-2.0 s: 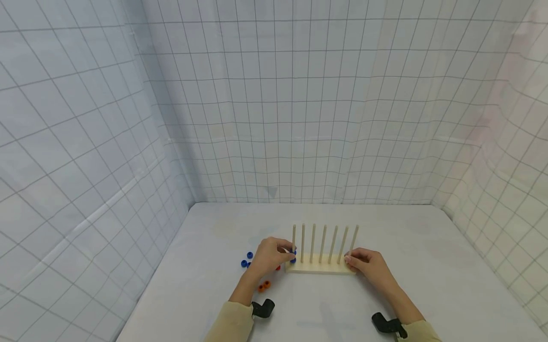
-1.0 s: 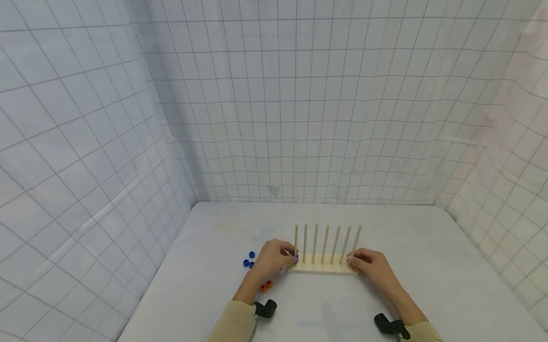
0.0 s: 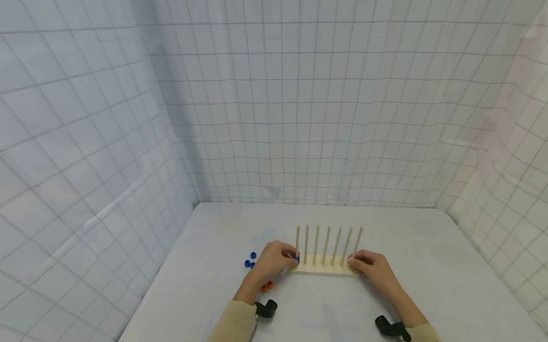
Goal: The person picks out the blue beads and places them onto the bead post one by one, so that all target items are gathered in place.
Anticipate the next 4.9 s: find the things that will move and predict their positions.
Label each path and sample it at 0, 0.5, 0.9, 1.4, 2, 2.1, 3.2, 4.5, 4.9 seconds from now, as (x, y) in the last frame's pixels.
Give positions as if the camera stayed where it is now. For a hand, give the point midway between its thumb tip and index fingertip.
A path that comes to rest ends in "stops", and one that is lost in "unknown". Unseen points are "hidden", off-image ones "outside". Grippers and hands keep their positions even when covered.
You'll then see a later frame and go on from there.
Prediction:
blue bead: (253, 255) (253, 255) hidden hidden hidden hidden (252, 254) (252, 246) (254, 242)
left hand: (290, 259) (289, 256) (281, 250) (267, 247) (255, 248) (254, 248) (247, 254) (247, 247) (248, 242)

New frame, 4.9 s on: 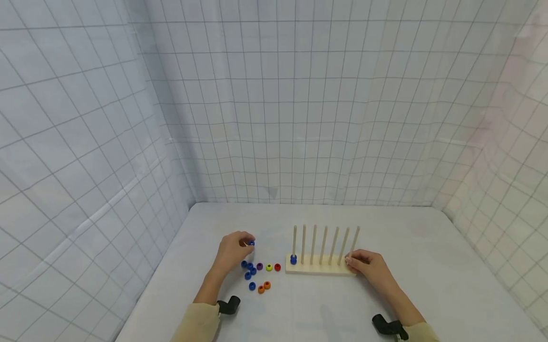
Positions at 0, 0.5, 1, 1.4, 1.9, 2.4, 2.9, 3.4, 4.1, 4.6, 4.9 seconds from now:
blue bead: (252, 243) (255, 238) (261, 234) (267, 229) (274, 226) (282, 225) (289, 224) (294, 225) stops
left hand: (246, 243) (249, 238) (256, 233) (262, 228) (269, 225) (277, 224) (284, 224) (288, 224) (291, 227) stops

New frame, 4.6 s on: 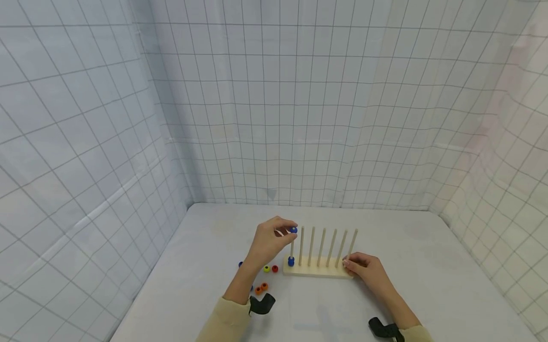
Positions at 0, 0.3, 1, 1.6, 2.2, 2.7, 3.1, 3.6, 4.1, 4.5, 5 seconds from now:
blue bead: (294, 230) (294, 230) (293, 233) (293, 235) (292, 236) (292, 237) (293, 240) (292, 242) (292, 244) (292, 247) (291, 249)
left hand: (288, 230) (288, 230) (287, 233) (287, 234) (286, 236) (286, 238) (286, 239) (286, 241) (285, 245) (285, 247) (285, 249)

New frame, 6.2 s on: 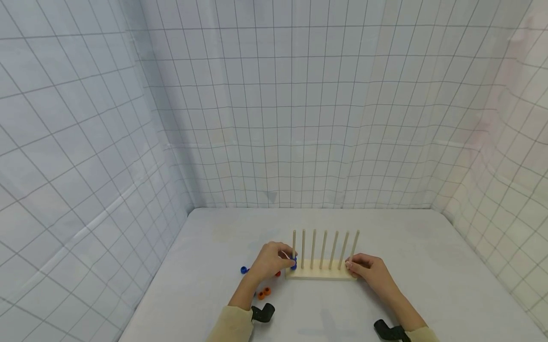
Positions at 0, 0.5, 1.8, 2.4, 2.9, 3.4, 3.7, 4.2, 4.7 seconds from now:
left hand: (287, 259) (287, 260) (277, 251) (257, 252) (243, 258) (236, 266) stops

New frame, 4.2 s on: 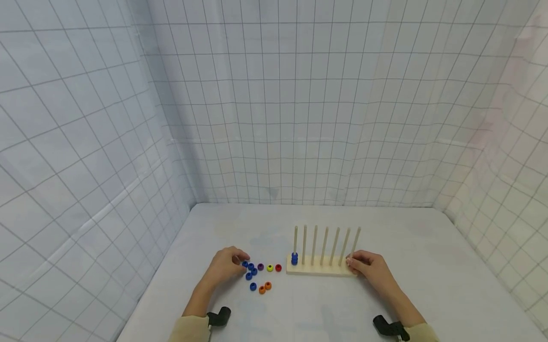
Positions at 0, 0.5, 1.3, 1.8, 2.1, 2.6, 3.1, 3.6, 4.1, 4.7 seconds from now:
blue bead: (245, 264) (245, 263) (245, 259) (244, 256) (245, 254) (246, 250) (251, 246) (256, 242) (262, 237) (269, 232)
left hand: (239, 264) (239, 263) (239, 260) (239, 256) (239, 254) (240, 250) (245, 246) (251, 242) (256, 237) (264, 232)

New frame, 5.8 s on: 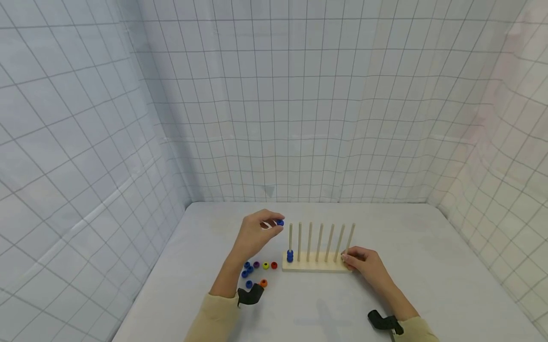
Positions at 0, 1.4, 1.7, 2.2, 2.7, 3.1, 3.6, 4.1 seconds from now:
blue bead: (280, 222) (291, 225) (291, 226) (291, 227) (291, 229) (291, 231) stops
left hand: (275, 222) (285, 225) (285, 226) (284, 227) (284, 229) stops

